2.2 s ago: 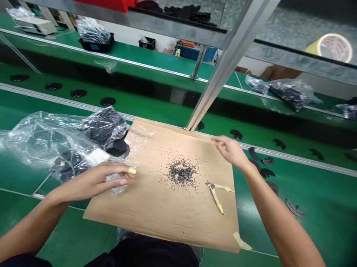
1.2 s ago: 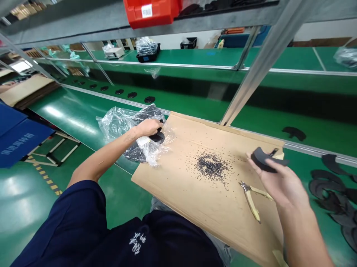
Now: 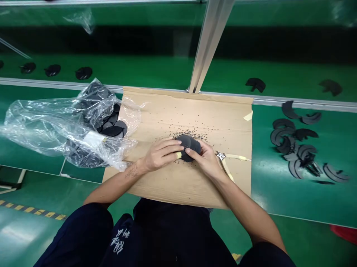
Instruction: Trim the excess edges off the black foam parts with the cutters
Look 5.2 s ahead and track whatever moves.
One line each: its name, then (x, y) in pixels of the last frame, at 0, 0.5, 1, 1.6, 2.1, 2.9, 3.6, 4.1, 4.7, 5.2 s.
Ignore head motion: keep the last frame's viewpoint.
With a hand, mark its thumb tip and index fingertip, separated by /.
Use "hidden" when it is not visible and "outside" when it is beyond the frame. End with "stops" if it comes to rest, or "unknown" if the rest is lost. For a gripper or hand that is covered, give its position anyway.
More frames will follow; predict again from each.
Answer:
yellow-handled cutters: (228, 161) (228, 161) (228, 161) (228, 161) (228, 161) (228, 161) (228, 161) (221, 158) (193, 152) (194, 154)
black crescent foam part: (192, 147) (182, 152) (177, 160) (177, 160) (178, 161) (173, 176) (186, 164) (171, 150) stops
black foam disc: (183, 146) (177, 151) (174, 159) (174, 159) (175, 160) (172, 176) (180, 158) (169, 148) stops
left hand: (178, 155)/(180, 158) (181, 156)/(181, 147) (181, 162)/(184, 152) (181, 163)/(184, 152) (181, 165)/(184, 154) (180, 176)/(179, 172) (184, 164)/(184, 151) (179, 153)/(179, 145) stops
right hand: (185, 147)/(185, 144) (182, 153)/(182, 151) (181, 158)/(177, 156) (180, 160)/(178, 157) (179, 160)/(177, 158) (179, 176)/(177, 170) (187, 164)/(188, 153) (214, 158)/(211, 144) (189, 156)/(188, 141) (190, 156)/(189, 144)

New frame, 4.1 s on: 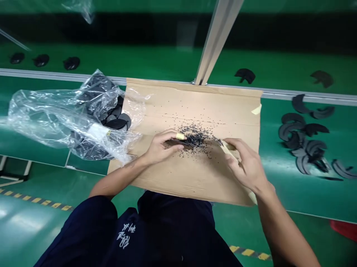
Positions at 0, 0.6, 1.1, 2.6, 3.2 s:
yellow-handled cutters: (229, 152) (200, 146) (200, 149) (206, 144) (202, 148)
black crescent foam part: (178, 143) (178, 142) (178, 145) (182, 144) (184, 150)
black foam disc: (175, 142) (175, 141) (175, 143) (179, 144) (181, 149)
right hand: (222, 152)/(218, 138) (196, 149)/(195, 134) (196, 150)/(196, 138) (205, 145)/(200, 132) (198, 146)/(195, 138)

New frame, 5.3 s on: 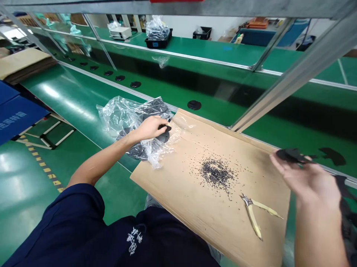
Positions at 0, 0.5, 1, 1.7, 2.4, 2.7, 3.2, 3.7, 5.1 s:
black crescent foam part: (292, 156) (226, 181) (228, 181) (228, 181) (220, 183) (219, 183) (219, 184) (218, 185) (215, 178)
black foam disc: (165, 130) (221, 163) (221, 176) (221, 178) (213, 181) (213, 182) (214, 182) (212, 183) (211, 176)
left hand: (166, 127)/(167, 129) (216, 159)/(213, 158) (217, 178)/(223, 174) (215, 180)/(221, 178) (220, 190)/(228, 177) (218, 187)/(229, 178) (217, 186)/(225, 180) (217, 188)/(224, 181) (220, 183)/(217, 174)
right hand: (300, 152)/(298, 158) (223, 176)/(223, 170) (225, 178)/(218, 173) (223, 178)/(220, 177) (220, 185)/(216, 181) (217, 185)/(215, 181) (217, 184)/(216, 183) (216, 185)/(216, 185) (226, 186)/(226, 178)

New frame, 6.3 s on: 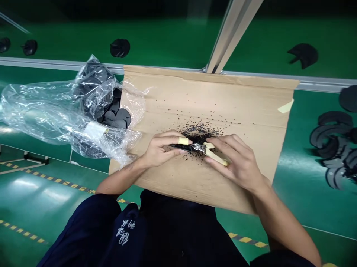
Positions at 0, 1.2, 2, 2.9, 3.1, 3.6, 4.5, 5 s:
yellow-handled cutters: (210, 152) (202, 172) (214, 156) (247, 160) stops
black crescent foam part: (183, 147) (191, 163) (191, 159) (175, 144) (161, 58) (137, 51) stops
black crescent foam part: (303, 55) (303, 55) (303, 55) (303, 55) (303, 55) (303, 55) (270, 125) (200, 156)
black foam disc: (180, 146) (188, 162) (187, 158) (172, 144) (161, 58) (137, 52) stops
black foam disc: hidden hidden hidden hidden hidden hidden (123, 117) (188, 148)
left hand: (189, 152)/(193, 141) (189, 153)/(200, 149) (187, 154)/(197, 149) (169, 141)/(175, 138) (164, 68)/(167, 63) (140, 70)/(143, 63) (120, 114)/(127, 109) (189, 146)/(191, 133)
right hand: (205, 157)/(203, 138) (201, 166)/(196, 162) (212, 153)/(209, 142) (238, 161)/(243, 146) (241, 164)/(251, 149) (299, 69)/(288, 71) (267, 112)/(254, 108) (189, 158)/(189, 139)

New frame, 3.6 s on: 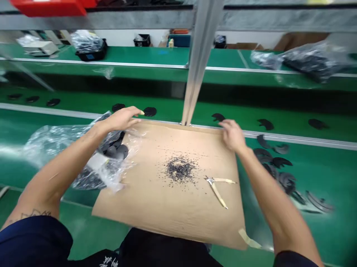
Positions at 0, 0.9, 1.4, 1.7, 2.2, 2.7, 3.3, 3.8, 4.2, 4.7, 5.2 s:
black crescent foam part: (219, 117) (210, 151) (178, 171) (179, 170) (179, 171) (173, 175) (173, 179) (169, 173) (173, 184) (167, 205) (171, 178)
black foam disc: hidden (125, 146) (170, 168) (173, 170) (174, 171) (169, 174) (170, 180) (167, 174) (170, 184) (165, 206) (169, 177)
left hand: (141, 120)/(143, 116) (125, 144)/(129, 141) (171, 166)/(172, 158) (171, 168)/(176, 158) (171, 169)/(176, 159) (174, 180)/(176, 167) (174, 181)/(175, 173) (173, 177)/(175, 168) (179, 190)/(181, 180) (178, 198)/(177, 199) (177, 183)/(179, 175)
right hand: (223, 127)/(220, 127) (209, 145)/(204, 143) (171, 174)/(171, 163) (173, 169)/(174, 167) (174, 169)/(175, 170) (175, 176)/(174, 174) (174, 180)/(175, 179) (176, 179)/(177, 171) (185, 188)/(183, 181) (179, 202)/(175, 200) (199, 196)/(202, 176)

